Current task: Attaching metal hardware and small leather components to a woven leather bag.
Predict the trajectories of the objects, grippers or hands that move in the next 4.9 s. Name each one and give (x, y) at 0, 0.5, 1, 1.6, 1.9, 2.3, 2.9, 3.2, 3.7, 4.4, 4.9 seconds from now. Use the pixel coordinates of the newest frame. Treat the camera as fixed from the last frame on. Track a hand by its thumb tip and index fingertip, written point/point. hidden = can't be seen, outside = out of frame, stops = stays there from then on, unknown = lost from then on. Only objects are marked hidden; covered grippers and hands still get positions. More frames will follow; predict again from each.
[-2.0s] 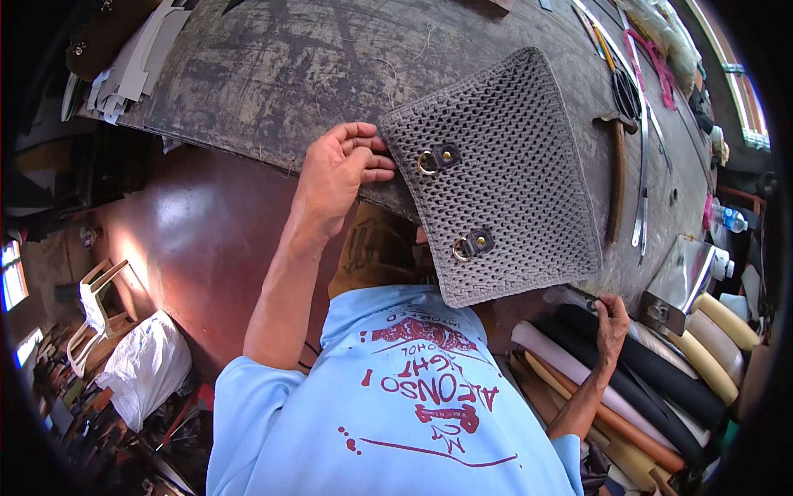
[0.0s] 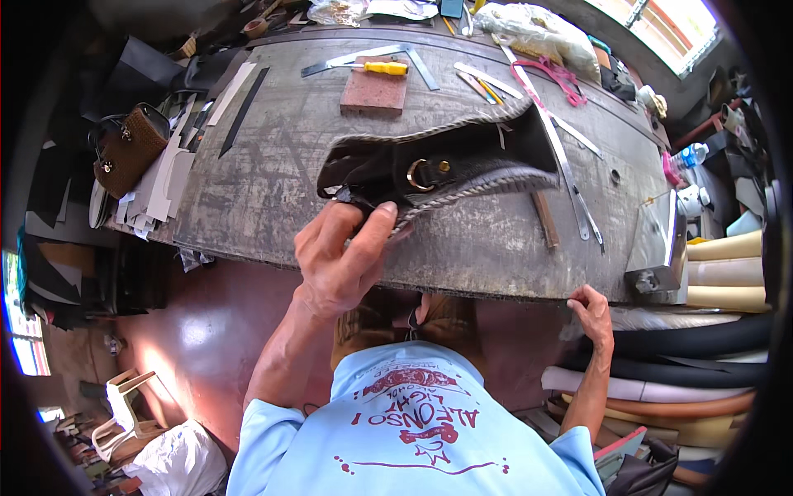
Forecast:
grey woven bag with dark leather sides: (444, 161) (387, 162) (366, 161) (384, 167) (385, 169) (391, 171) (394, 175) (395, 179) (384, 180) (369, 156) (305, 165)
small green curved hand tool: hidden (553, 264) (377, 193) (409, 206) (426, 203) (438, 202) (442, 217) (444, 228) (430, 289) (446, 193) (551, 269)
left hand: (398, 220)/(395, 196) (394, 246)/(381, 233) (383, 247)/(364, 230) (372, 241)/(361, 245) (371, 242)/(364, 250) (392, 259)/(390, 248) (388, 251)/(390, 254) (376, 253)/(382, 256) (384, 262)/(395, 258) (313, 182)/(323, 157) (358, 186)/(361, 166)
right hand: (573, 305)/(576, 301) (566, 266)/(563, 258) (398, 183)/(390, 166) (424, 196)/(420, 181) (440, 193)/(434, 179) (453, 191)/(445, 177) (458, 204)/(450, 185) (460, 217)/(451, 201) (448, 279)/(434, 270) (471, 186)/(460, 153) (563, 262)/(562, 251)

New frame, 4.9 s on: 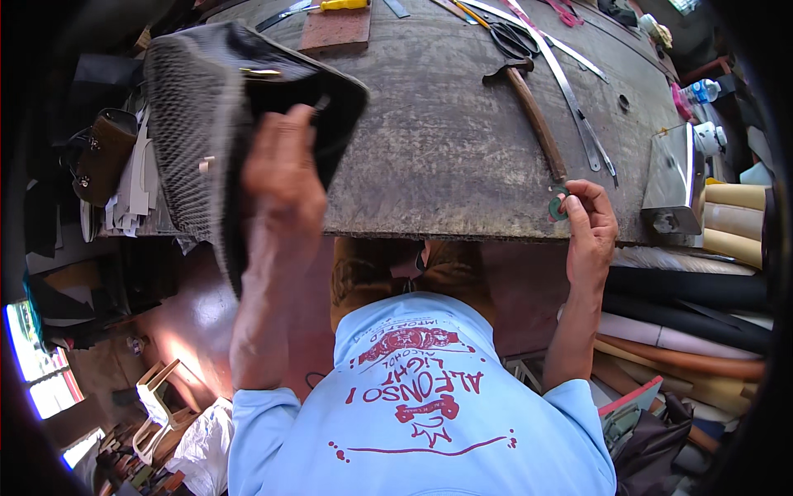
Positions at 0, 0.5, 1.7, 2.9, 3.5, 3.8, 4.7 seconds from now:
grey woven bag with dark leather sides: (235, 130) (353, 142) (368, 134) (371, 130) (369, 128) (366, 130) (360, 144)
small green curved hand tool: (559, 205) (515, 227) (488, 210) (441, 194) (439, 193) (511, 234) (591, 244)
left hand: (302, 137)/(302, 114) (387, 166)/(401, 163) (429, 193)/(420, 188) (422, 193)/(413, 194) (416, 188)/(410, 187) (415, 200)/(412, 197) (344, 258)/(332, 245)
right hand: (572, 197)/(570, 183) (527, 224)/(527, 207) (499, 209)/(499, 195) (452, 198)/(453, 181) (451, 198)/(452, 183) (522, 232)/(521, 216) (603, 242)/(606, 237)

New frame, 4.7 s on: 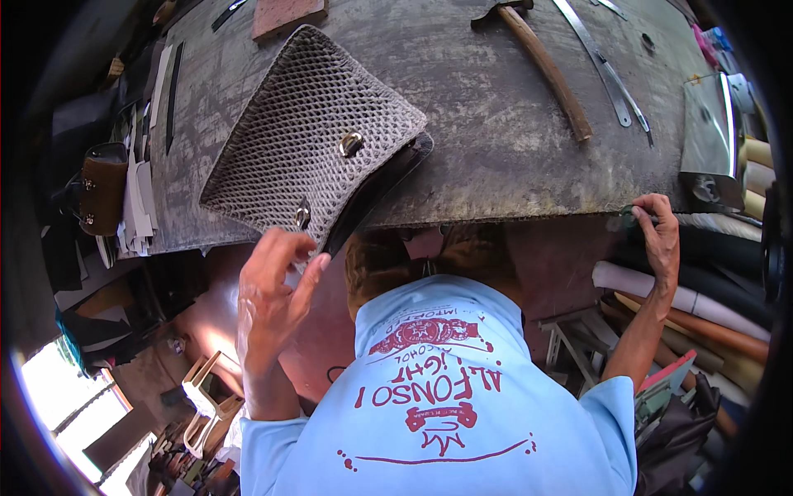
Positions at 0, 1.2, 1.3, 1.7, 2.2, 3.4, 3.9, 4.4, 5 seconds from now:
grey woven bag with dark leather sides: (317, 139) (299, 127) (304, 130) (314, 134) (314, 134) (276, 153) (266, 158) (230, 132) (258, 211)
small green curved hand tool: (626, 217) (635, 208) (635, 208) (633, 208) (632, 207) (631, 208) (636, 215) (689, 227) (214, 201)
left hand: (332, 263)/(317, 250) (338, 188)/(343, 167) (371, 190)/(384, 176) (357, 194)/(360, 189) (407, 311)/(405, 290) (245, 187)/(238, 156) (235, 203)/(224, 166) (168, 211)/(162, 190) (212, 233)/(180, 194)

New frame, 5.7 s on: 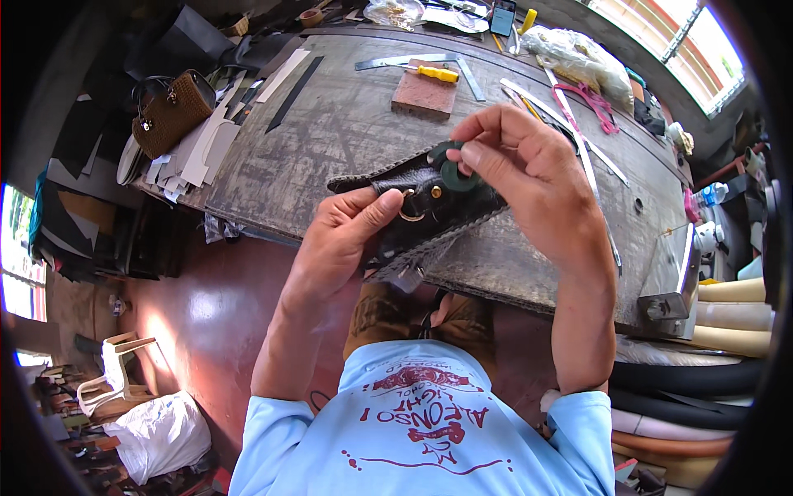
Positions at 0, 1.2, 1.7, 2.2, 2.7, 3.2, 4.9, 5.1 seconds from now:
grey woven bag with dark leather sides: (424, 208) (411, 217) (414, 219) (423, 228) (441, 235) (447, 247) (447, 252) (451, 231)
small green curved hand tool: (454, 167) (422, 182) (430, 189) (438, 190) (456, 203) (450, 218) (450, 225) (449, 250)
left hand: (394, 187)/(416, 200) (394, 193)/(387, 174) (392, 181)/(390, 181) (395, 193)/(401, 186) (414, 216)/(422, 200) (422, 212)/(418, 204) (429, 203)/(395, 215) (417, 208)/(386, 221)
right hand: (473, 149)/(468, 139) (443, 170)/(444, 151) (452, 178)/(455, 159) (459, 176)/(466, 169) (481, 194)/(476, 180) (472, 208)/(476, 195) (473, 215)/(480, 206) (470, 243)/(478, 230)

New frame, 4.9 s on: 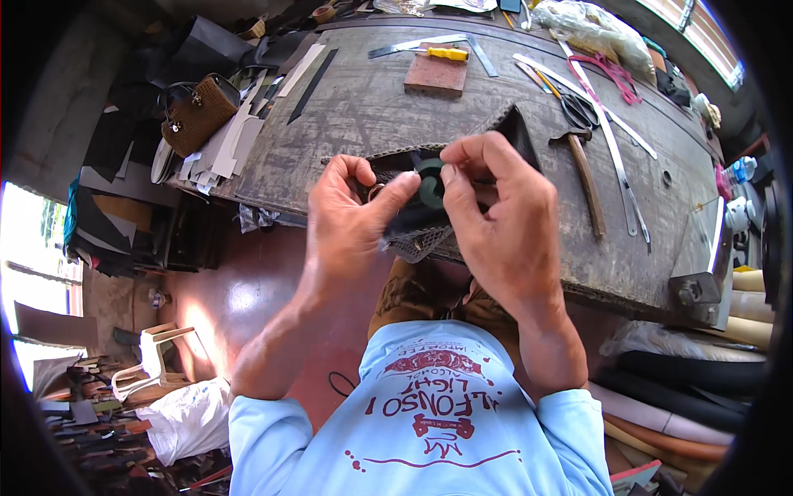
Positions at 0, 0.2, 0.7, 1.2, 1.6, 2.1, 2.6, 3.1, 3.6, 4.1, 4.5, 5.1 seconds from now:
grey woven bag with dark leather sides: (424, 208) (435, 191) (430, 191) (427, 173) (438, 163) (442, 163) (441, 162) (426, 186) (420, 188) (428, 185) (443, 188) (440, 182)
small green curved hand tool: (430, 184) (431, 209) (441, 186) (423, 191) (403, 205) (395, 204) (393, 200) (440, 165) (438, 145) (447, 155) (496, 127) (480, 128)
left hand: (410, 165)/(381, 179) (406, 174)/(376, 187) (395, 228)/(387, 186) (409, 211)/(393, 198) (387, 221)/(376, 209) (380, 218)/(369, 208) (379, 218)/(368, 209) (339, 206)/(345, 205) (371, 172)/(404, 188) (385, 168)/(417, 170) (407, 208)/(401, 241) (419, 155)/(420, 142)
right hand: (453, 172)/(459, 163) (453, 201)/(459, 187) (465, 175)/(470, 159) (446, 185)/(446, 167) (428, 203)/(424, 187) (417, 207)/(416, 194) (415, 200)/(416, 185) (459, 161)/(466, 145) (458, 135)/(456, 121) (470, 146)/(468, 130) (517, 125)/(519, 107) (500, 121)/(502, 108)

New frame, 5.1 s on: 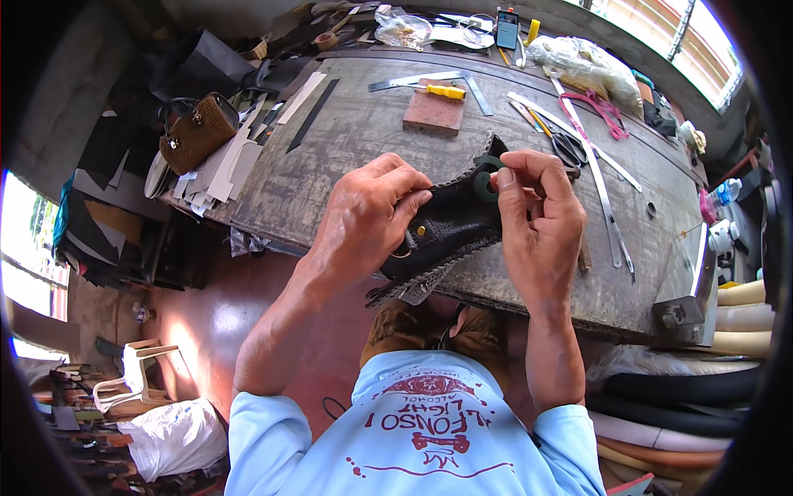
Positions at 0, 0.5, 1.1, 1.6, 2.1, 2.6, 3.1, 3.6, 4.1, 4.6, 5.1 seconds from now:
small green curved hand tool: (486, 179) (463, 189) (468, 185) (461, 189) (442, 205) (445, 204) (487, 174) (463, 190) (455, 192) (472, 185) (491, 179)
left hand: (425, 200)/(427, 188) (411, 193)/(417, 177) (420, 196)/(428, 185) (407, 216)/(411, 204) (420, 225)/(420, 211) (419, 225)/(415, 210) (381, 228)/(363, 220) (446, 212)/(440, 204) (447, 215)/(443, 203) (421, 216)/(423, 190) (449, 192)/(453, 191)
right hand: (504, 173)/(506, 160) (478, 186)/(477, 166) (487, 181)/(487, 164) (477, 187)/(478, 167) (461, 202)/(457, 180) (464, 202)/(460, 178) (504, 171)/(505, 156) (483, 188)/(480, 168) (477, 192)/(471, 172) (488, 189)/(486, 166) (509, 178)/(511, 161)

